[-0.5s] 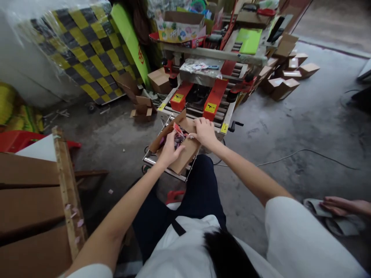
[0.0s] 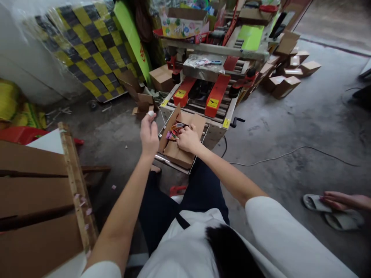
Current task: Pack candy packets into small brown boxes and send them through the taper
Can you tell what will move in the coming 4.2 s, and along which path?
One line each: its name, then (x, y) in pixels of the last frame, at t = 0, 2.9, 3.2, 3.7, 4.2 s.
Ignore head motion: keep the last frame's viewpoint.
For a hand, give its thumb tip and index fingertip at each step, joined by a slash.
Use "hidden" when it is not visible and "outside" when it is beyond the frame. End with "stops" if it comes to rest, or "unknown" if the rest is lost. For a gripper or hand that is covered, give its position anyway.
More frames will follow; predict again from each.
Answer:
right hand: (177, 139)/(179, 140) (210, 133)/(211, 129) (205, 144)/(197, 129) (193, 132)/(199, 119) (188, 137)/(187, 126)

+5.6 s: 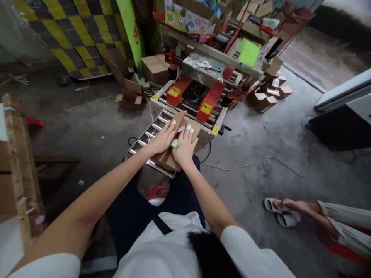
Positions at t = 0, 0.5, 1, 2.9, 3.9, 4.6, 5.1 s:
right hand: (175, 142)/(182, 126) (165, 135)/(168, 122) (166, 131)/(164, 133) (178, 127)/(180, 115) unknown

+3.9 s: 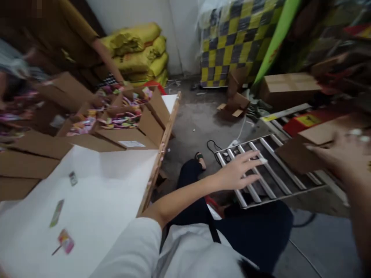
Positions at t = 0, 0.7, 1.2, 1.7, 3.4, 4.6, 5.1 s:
small brown box of candy packets: (126, 126) (120, 127) (142, 127) (299, 179) (286, 176) (329, 131) hidden
small brown box of candy packets: (139, 100) (139, 100) (139, 100) (139, 100) (139, 100) (134, 111) (154, 140)
left hand: (255, 170)/(261, 160) (117, 147)/(122, 149) (123, 138)/(130, 138) unknown

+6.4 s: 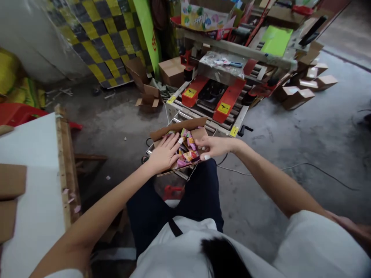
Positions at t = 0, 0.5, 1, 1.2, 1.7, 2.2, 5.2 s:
small brown box of candy packets: (180, 147) (182, 142) (190, 137) (194, 137) (193, 127) hidden hidden
left hand: (182, 155)/(183, 142) (182, 148)/(176, 130) (174, 113)/(175, 107) (189, 136)/(190, 127) (175, 140)/(173, 129) unknown
right hand: (200, 163)/(194, 150) (194, 137)/(195, 129) (191, 143)/(194, 129) (194, 138)/(203, 122) (182, 150)/(183, 131) (141, 142)/(136, 132) (197, 204)/(177, 164)

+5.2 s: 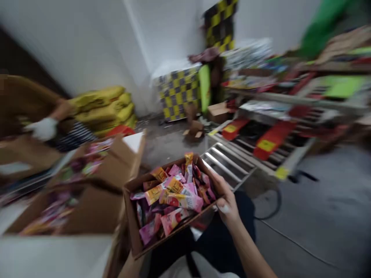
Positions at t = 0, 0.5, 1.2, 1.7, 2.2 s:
small brown box of candy packets: (171, 202) (215, 159) (213, 160) (223, 162) (223, 162)
right hand: (221, 203)/(210, 172) (239, 162)/(238, 146) (227, 159)/(230, 150) (226, 161)/(229, 150) (221, 164)/(216, 155)

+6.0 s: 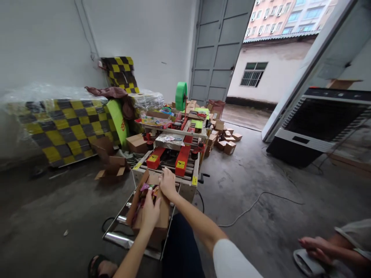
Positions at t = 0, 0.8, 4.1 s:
left hand: (158, 197)/(152, 188) (146, 187)/(154, 186) unknown
right hand: (160, 178)/(160, 172) (159, 198)/(161, 185) (158, 186)/(156, 185)

